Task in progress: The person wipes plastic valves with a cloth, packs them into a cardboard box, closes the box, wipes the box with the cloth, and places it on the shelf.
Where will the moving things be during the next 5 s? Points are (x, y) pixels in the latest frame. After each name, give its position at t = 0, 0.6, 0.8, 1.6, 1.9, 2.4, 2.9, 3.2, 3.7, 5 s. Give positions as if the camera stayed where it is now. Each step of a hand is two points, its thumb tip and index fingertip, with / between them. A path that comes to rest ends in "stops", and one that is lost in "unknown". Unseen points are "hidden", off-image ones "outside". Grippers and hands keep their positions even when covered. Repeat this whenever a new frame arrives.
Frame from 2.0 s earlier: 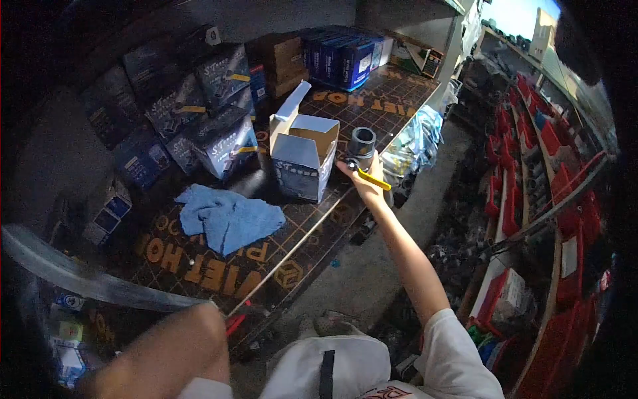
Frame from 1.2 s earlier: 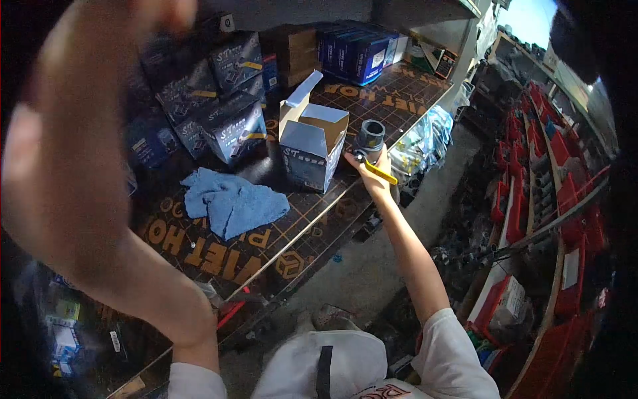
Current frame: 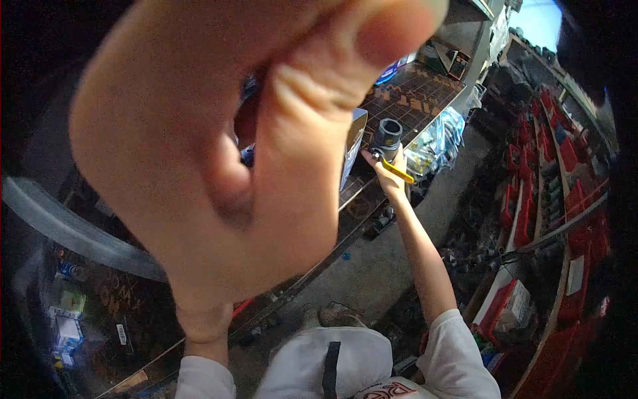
blue cardboard valve box: (354, 145) (354, 145) (354, 145) (354, 145) (354, 145) (330, 137) (299, 165) (286, 176) (299, 177) (333, 208)
grey plastic valve with yellow handle: (387, 143) (388, 142) (387, 142) (389, 127) stops
blue cloth: (249, 193) (249, 193) (249, 193) (249, 193) (270, 193) (282, 164) (246, 200) (206, 223) (273, 206) (274, 201)
right hand: (365, 154)/(386, 143) (363, 155)/(386, 143) (363, 154)/(387, 141) (357, 187)/(375, 173) (337, 166)/(354, 135) (307, 215)/(314, 210) (305, 218)/(302, 208) (336, 188)/(349, 152) (325, 223)/(310, 160) (335, 232)/(367, 182)

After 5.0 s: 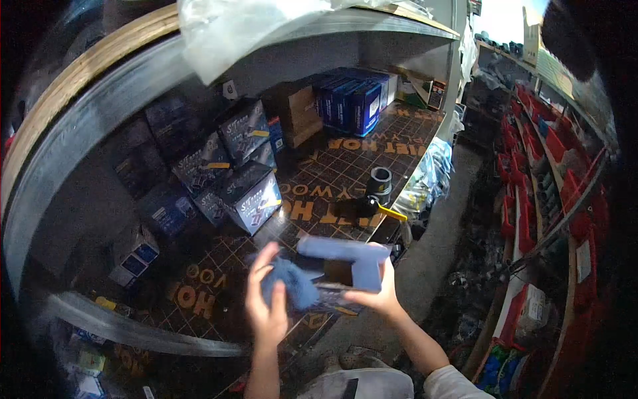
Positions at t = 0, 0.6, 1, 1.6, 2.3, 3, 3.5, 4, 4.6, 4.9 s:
blue cardboard valve box: (339, 274) (364, 264) (337, 294) (334, 286) (330, 250) (327, 254) (321, 258) (318, 246) (317, 249) (318, 239)
blue cloth: (288, 284) (295, 298) (286, 300) (278, 283) (261, 260) stops
left hand: (283, 280)/(275, 263) (356, 300)/(357, 287) (278, 307)/(264, 287) (284, 290)/(271, 274) outside/(255, 310) unknown
right hand: (343, 296)/(366, 246) (381, 270)/(381, 261) (381, 279)/(357, 273) (381, 283)/(374, 269) (329, 272)/(370, 235) (327, 276)/(367, 234) (322, 277)/(364, 236) (325, 265)/(360, 210) (341, 241)/(355, 217) (324, 241)/(348, 227)

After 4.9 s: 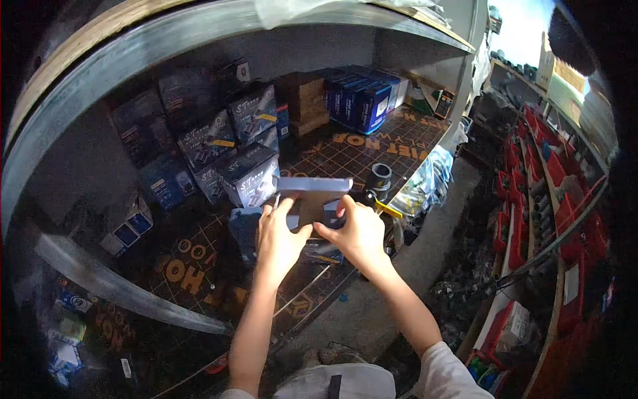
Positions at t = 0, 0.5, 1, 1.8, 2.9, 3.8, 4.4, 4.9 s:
blue cardboard valve box: (314, 224) (311, 228) (313, 232) (316, 232) (325, 245) (321, 247) (344, 252) (332, 250)
grey plastic valve with yellow handle: (378, 186) (378, 186) (378, 186) (378, 188) (342, 227) (334, 248) (346, 250) (346, 250)
left hand: (305, 224)/(291, 202) (255, 222)/(251, 206) (257, 233)/(259, 205) (271, 193)/(272, 193) (285, 209)/(282, 212) (283, 225)/(278, 229) (317, 275)/(307, 212) (314, 251)/(314, 210)
right hand: (319, 226)/(344, 215) (348, 206)/(353, 207) (365, 215)/(357, 214) (369, 205)/(380, 208) (344, 242)/(360, 241) (343, 235)/(339, 226) (356, 222)/(362, 201) (358, 224)/(345, 225)

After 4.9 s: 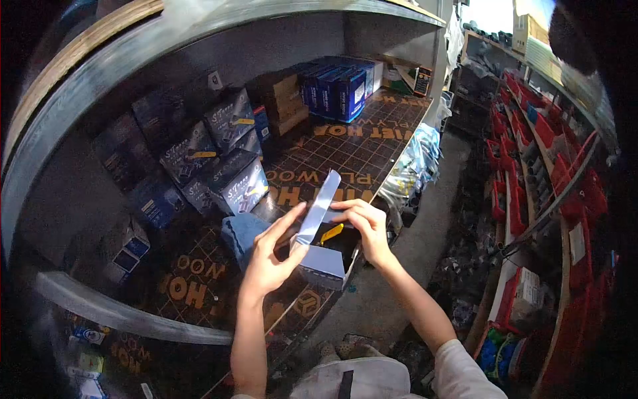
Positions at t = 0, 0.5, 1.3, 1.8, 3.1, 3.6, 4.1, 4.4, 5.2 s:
blue cardboard valve box: (325, 244) (329, 230) (326, 232) (313, 234) (318, 239) (335, 220) (332, 252) (307, 308) (326, 310)
blue cloth: (242, 237) (242, 237) (242, 237) (242, 237) (273, 231) (324, 264) (297, 285) (260, 246) (367, 247)
left hand: (307, 248)/(301, 206) (326, 263)/(326, 230) (327, 268)/(333, 254) (318, 261)/(295, 235) (263, 236)/(271, 229) (335, 279)/(331, 272) (309, 302)/(299, 290) (269, 295)/(273, 282) (314, 341)/(284, 293)
right hand: (348, 214)/(335, 217) (335, 224)/(333, 211) (349, 248)/(345, 241) (340, 252)/(340, 225) (322, 264)/(343, 220) (377, 216)/(361, 207) (378, 249)/(347, 240) (352, 264)/(324, 263) (364, 308)/(364, 255)

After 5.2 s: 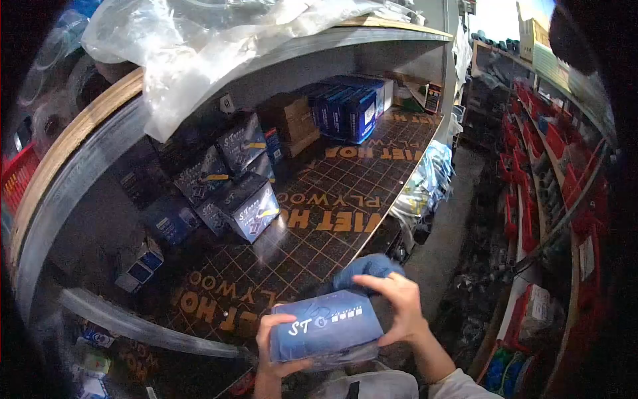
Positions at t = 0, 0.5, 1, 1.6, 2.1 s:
blue cardboard valve box: (325, 331) (307, 347) (311, 320) (285, 275) (212, 246)
blue cloth: (367, 273) (360, 326) (361, 278) (320, 323) (323, 258)
left hand: (312, 359)/(287, 314) (254, 358)/(255, 322) (241, 356)/(266, 325) (261, 297)/(234, 286) (206, 242)/(183, 255)
right hand: (360, 331)/(363, 281) (375, 328)/(348, 301) (359, 341)/(361, 303) (328, 320)/(330, 293) (321, 274)/(314, 255)

